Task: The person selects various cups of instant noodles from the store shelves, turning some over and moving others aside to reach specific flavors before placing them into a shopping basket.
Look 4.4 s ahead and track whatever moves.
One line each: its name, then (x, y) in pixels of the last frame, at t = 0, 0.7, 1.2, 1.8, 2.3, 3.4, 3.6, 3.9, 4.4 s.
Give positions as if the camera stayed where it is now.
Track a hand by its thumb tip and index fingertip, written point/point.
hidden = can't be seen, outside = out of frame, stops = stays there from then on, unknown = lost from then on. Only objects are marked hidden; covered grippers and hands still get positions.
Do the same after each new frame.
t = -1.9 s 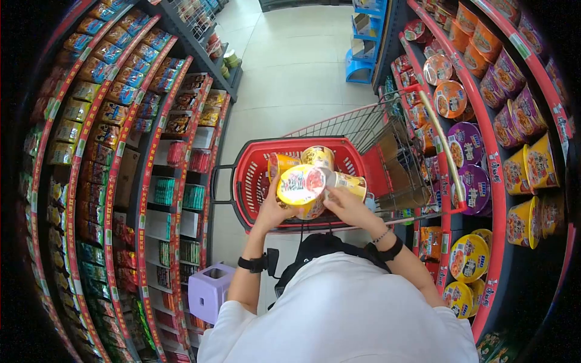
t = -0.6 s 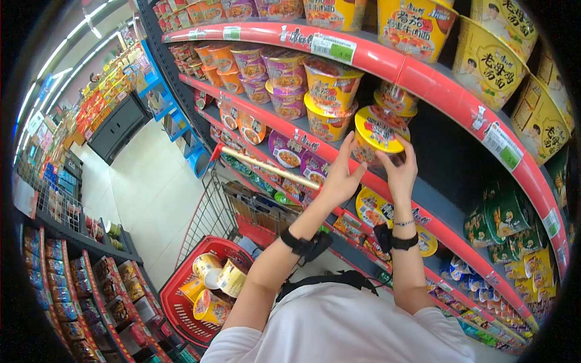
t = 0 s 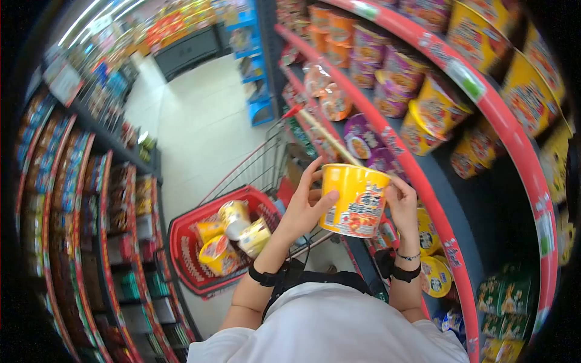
yellow instant noodle cup: (354, 200) (183, 247) (188, 241) stops
yellow instant noodle cup: (487, 142) (487, 142) (487, 142) (487, 142) (484, 153) (457, 202) (371, 188) (236, 222) (181, 268)
left hand: (336, 193)/(320, 160) (190, 252)/(165, 249) (219, 207)/(203, 199) (415, 213)/(419, 185) (479, 142)/(464, 131) (448, 196)/(434, 154) (360, 185)/(339, 151) (229, 228)/(208, 208) (199, 274)/(171, 273)
right hand: (385, 187)/(382, 176) (214, 272)/(201, 249) (245, 234)/(245, 215) (454, 204)/(462, 196) (489, 166)/(496, 163) (477, 217)/(477, 205) (403, 190)/(398, 175) (257, 215)/(257, 194) (203, 275)/(193, 256)

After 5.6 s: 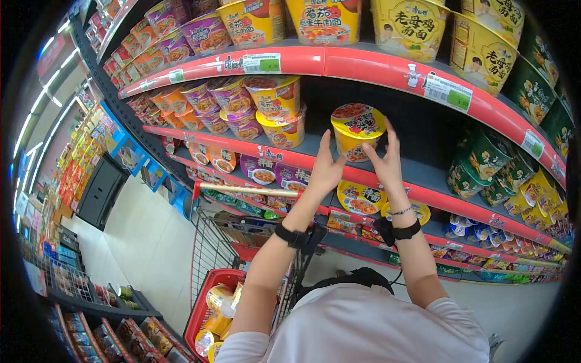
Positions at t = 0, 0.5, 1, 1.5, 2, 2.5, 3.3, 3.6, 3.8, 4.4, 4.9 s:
yellow instant noodle cup: (357, 132) (301, 177) (199, 290) (209, 321) stops
yellow instant noodle cup: (274, 97) (274, 97) (274, 97) (274, 97) (274, 97) (278, 112) (204, 280) (217, 277) stops
yellow instant noodle cup: (282, 129) (282, 129) (282, 129) (282, 129) (282, 129) (282, 129) (282, 129) (282, 129) (282, 129) (285, 121) (247, 217)
left hand: (344, 155)/(330, 131) (300, 200)/(263, 173) (216, 300)/(186, 301) (221, 319)/(204, 324) (248, 227)/(226, 214) (292, 184)/(260, 165) (218, 288)/(192, 287) (222, 281)/(199, 278) (223, 283)/(205, 281) (275, 229)/(248, 211) (267, 237)/(216, 228)
right hand: (367, 143)/(384, 122) (326, 159)/(321, 144) (213, 297)/(204, 279) (225, 304)/(216, 299) (277, 133)/(298, 111) (285, 121)/(311, 88) (218, 279)/(205, 264) (228, 277)/(225, 270) (235, 259)/(231, 254) (290, 129)/(296, 110) (269, 197)/(258, 184)

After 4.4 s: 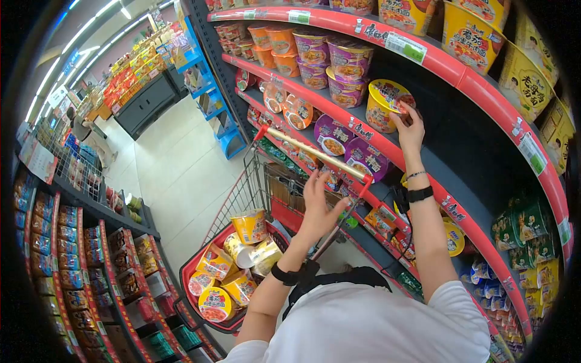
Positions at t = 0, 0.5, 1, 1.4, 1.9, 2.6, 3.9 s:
yellow instant noodle cup: (389, 106) (328, 178) (223, 252) (221, 253) (229, 251) stops
left hand: (346, 200)/(328, 172) (342, 204)/(296, 175) (243, 262)/(206, 261) (236, 261)/(212, 255) (308, 254)/(304, 234) (292, 245)/(290, 232) (293, 130)/(295, 120)
right hand: (390, 115)/(401, 101) (355, 168)/(349, 151) (243, 252)/(232, 239) (270, 237)/(264, 228) (316, 254)/(322, 246) (291, 239)/(297, 230) (302, 131)/(305, 125)

